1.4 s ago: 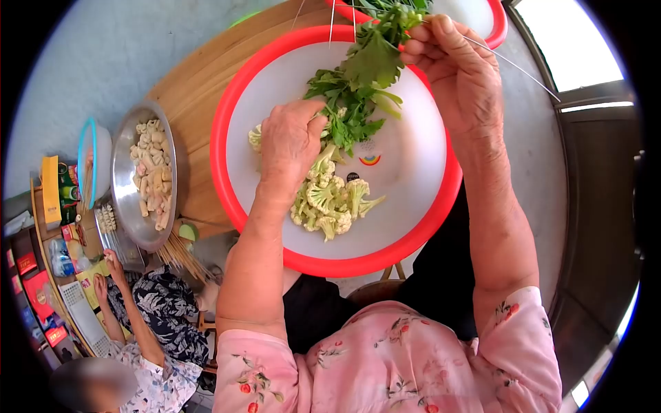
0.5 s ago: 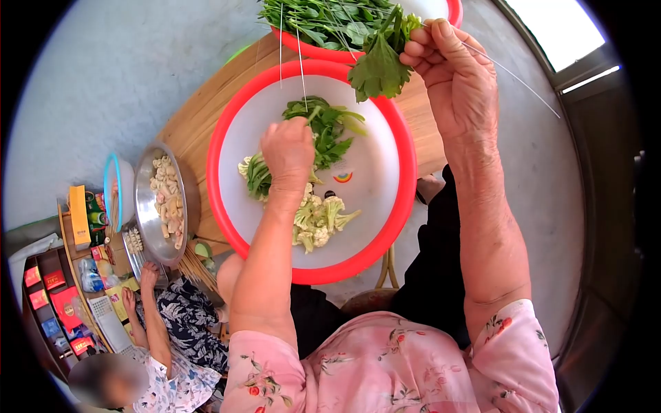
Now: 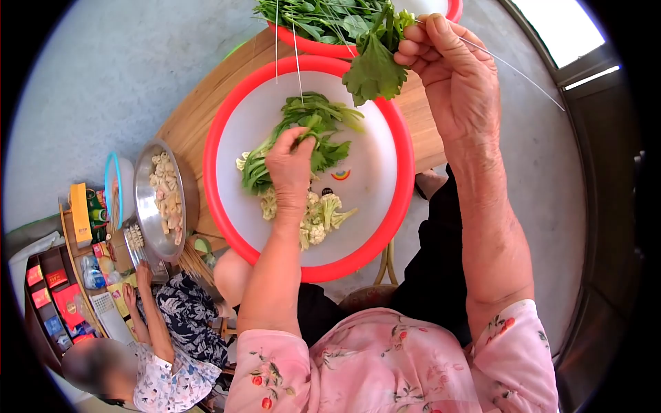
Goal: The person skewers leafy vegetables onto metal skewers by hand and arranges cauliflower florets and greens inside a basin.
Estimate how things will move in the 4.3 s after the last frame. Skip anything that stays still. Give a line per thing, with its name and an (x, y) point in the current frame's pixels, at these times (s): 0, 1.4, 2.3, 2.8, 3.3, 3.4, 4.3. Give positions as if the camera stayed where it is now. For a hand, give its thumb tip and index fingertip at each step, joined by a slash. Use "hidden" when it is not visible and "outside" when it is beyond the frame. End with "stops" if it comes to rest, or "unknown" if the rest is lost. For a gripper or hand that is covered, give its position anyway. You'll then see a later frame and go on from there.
metal skewer with leafy greens: (387, 43) (255, 117) (262, 102) (254, 107) (254, 112) (255, 112) (223, 132)
large leafy celery sprig: (313, 132) (238, 142) (255, 146) (248, 155) (268, 151) (274, 156) (246, 165)
left hand: (310, 143)/(309, 134) (218, 140)/(211, 128) (207, 139)/(224, 128) (201, 156)/(206, 146) (239, 151)/(243, 143) (248, 151)/(251, 140) (205, 144)/(212, 142)
right hand: (444, 24)/(424, 20) (263, 113)/(264, 117) (256, 110)/(259, 114) (247, 114)/(250, 117) (247, 112)/(248, 116) (249, 111)/(249, 114) (232, 126)/(236, 133)

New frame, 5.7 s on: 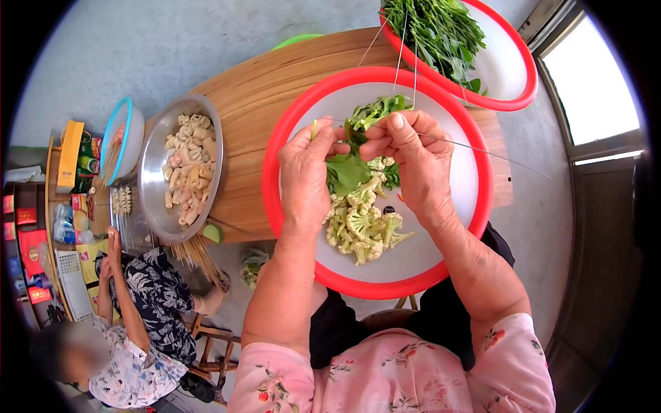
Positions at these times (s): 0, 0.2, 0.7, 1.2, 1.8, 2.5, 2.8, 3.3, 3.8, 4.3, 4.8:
metal skewer with leafy greens: (376, 118) (374, 120) (375, 120) (374, 121) (372, 121) (380, 127) (412, 114) (459, 105) (473, 95) (413, 111) (400, 106)
large leafy celery sprig: (345, 168) (344, 170) (345, 171) (347, 171) (346, 160) (362, 157) (395, 138) (443, 131) hidden hidden hidden
handful of small celery leaves: (391, 177) (391, 177) (391, 177) (391, 177) (391, 177) (391, 177) (391, 177) (410, 174) (383, 139) (344, 138) (375, 146)
left hand: (330, 127)/(331, 118) (329, 126)/(329, 118) (330, 126)/(332, 117) (333, 126)/(335, 116) (339, 125)/(341, 112) (357, 127)/(358, 120) (371, 124)/(374, 118) (394, 197)/(396, 187) (369, 138)/(369, 144) (332, 132)/(319, 126) (374, 154)/(370, 128)
right hand: (397, 115)/(387, 124) (386, 123)/(377, 129) (388, 124)/(378, 131) unknown

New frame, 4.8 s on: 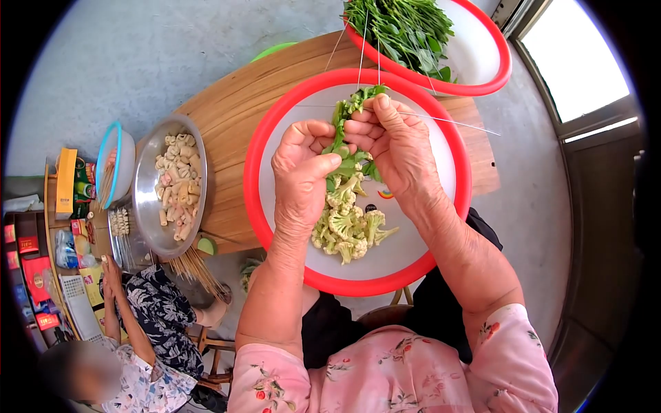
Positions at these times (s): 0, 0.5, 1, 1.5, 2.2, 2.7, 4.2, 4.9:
metal skewer with leafy greens: (357, 106) (356, 104) (356, 108) (349, 115) (408, 98) (472, 102) (503, 113) (507, 114)
handful of small celery leaves: (335, 148) (329, 141) (308, 134) (288, 127) (311, 141) (371, 159) (364, 138) (364, 151)
left hand: (335, 156)/(328, 132) (333, 152)/(328, 126) (314, 144)/(304, 113) (292, 137)/(285, 112) (322, 137)/(322, 131) (381, 170)/(371, 165) (363, 146)/(356, 138) (377, 143)/(375, 135)
right hand: (384, 96)/(370, 105) (384, 92)/(369, 100) (390, 91)/(374, 100) (373, 103)/(363, 111) (467, 73)/(445, 78) (526, 84)/(511, 86) (548, 110)/(534, 107) (550, 111)/(536, 108)

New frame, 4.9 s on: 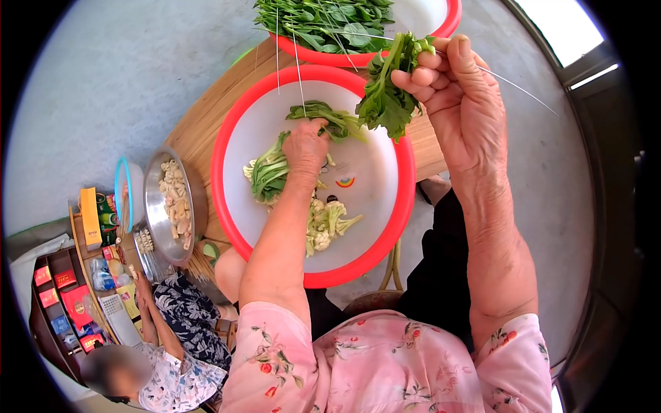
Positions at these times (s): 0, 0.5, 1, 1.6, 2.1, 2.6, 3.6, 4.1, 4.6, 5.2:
metal skewer with leafy greens: (395, 72) (403, 80) (333, 242) (287, 375) (288, 357) (296, 350) (294, 336) (293, 330) (305, 318) (321, 301)
handful of small celery leaves: (307, 147) (301, 161) (269, 273) (269, 359) (274, 350) (279, 350) (278, 343) (278, 337) (275, 331) (277, 321)
left hand: (325, 134)/(324, 126) (309, 168)/(302, 146) (255, 271)/(260, 247) (251, 351)/(258, 336) (254, 337)/(261, 324) (264, 339)/(272, 326) (266, 331)/(272, 320) (264, 325)/(266, 318) (245, 318)/(268, 300) (246, 310)/(263, 292)
right hand: (469, 43)/(440, 46) (477, 48)/(447, 53) (412, 220)/(376, 225) (312, 390)/(302, 380) (314, 372)/(303, 364) (320, 365)/(312, 356) unknown

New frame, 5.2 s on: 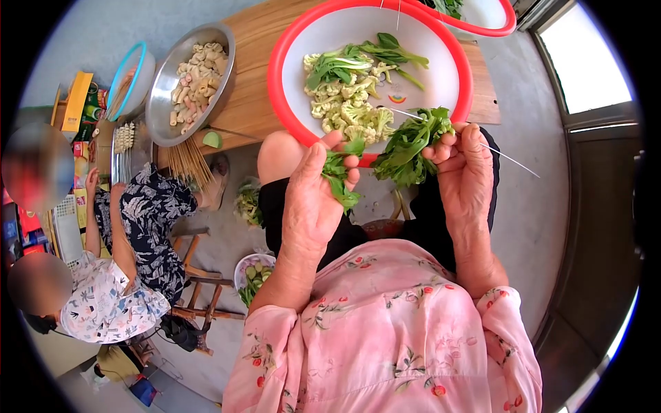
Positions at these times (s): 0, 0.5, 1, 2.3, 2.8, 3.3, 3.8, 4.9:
metal skewer with leafy greens: (418, 140) (409, 144) (396, 144) (452, 147) (461, 142) (464, 138) (466, 135) (466, 130)
handful of small celery leaves: (340, 173) (225, 192) (252, 238) hidden hidden hidden hidden hidden
bunch of pale-stemmed bok choy: (337, 66) (337, 66) (337, 66) (345, 65) (339, 69) (345, 73) (344, 79) (349, 88)
left hand: (311, 146)/(334, 136) (208, 188)/(202, 172) (234, 233)/(236, 231) (339, 68)/(337, 53) (342, 87)/(347, 77) (357, 84)/(358, 71) (363, 61)/(365, 51) (362, 86)/(360, 73)
right hand: (477, 128)/(458, 127) (469, 126)/(450, 126) (448, 119)/(431, 118) (505, 139)/(488, 143) (506, 135)/(490, 140) (505, 133)/(492, 139) (504, 131)/(491, 138) (506, 126)/(492, 134)

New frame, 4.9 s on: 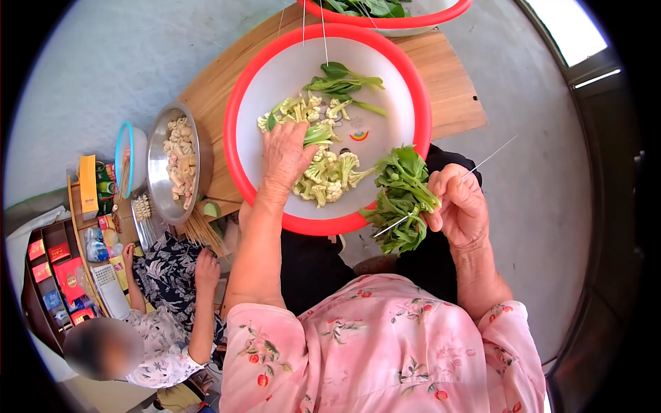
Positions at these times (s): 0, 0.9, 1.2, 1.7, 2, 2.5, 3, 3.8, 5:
metal skewer with leafy greens: (405, 198) (404, 193) (401, 190) (402, 189) (405, 188) (405, 182) (409, 182) (408, 201) (333, 272)
bunch of pale-stemmed bok choy: (313, 133) (274, 118) (283, 120) (258, 120) (326, 81) (328, 87) (311, 103) (326, 159) (280, 229)
dark green bok choy stalks: (344, 84) (344, 84) (344, 84) (344, 84) (344, 84) (344, 84) (365, 94) (352, 175) (300, 220)
left hand: (313, 142)/(308, 128) (269, 102)/(266, 94) (271, 110)/(271, 106) (257, 101)/(251, 99) (326, 82)/(323, 74) (330, 80)/(323, 72) (365, 105)/(361, 73) (353, 164)/(349, 147) (296, 268)/(297, 249)
right hand: (462, 176)/(443, 191) (465, 177)/(444, 190) (462, 174)/(441, 187) (459, 172)/(441, 186) (461, 172)/(442, 184) (460, 170)/(440, 182) (463, 173)/(444, 185) (463, 183)/(438, 185) (343, 266)/(342, 250)

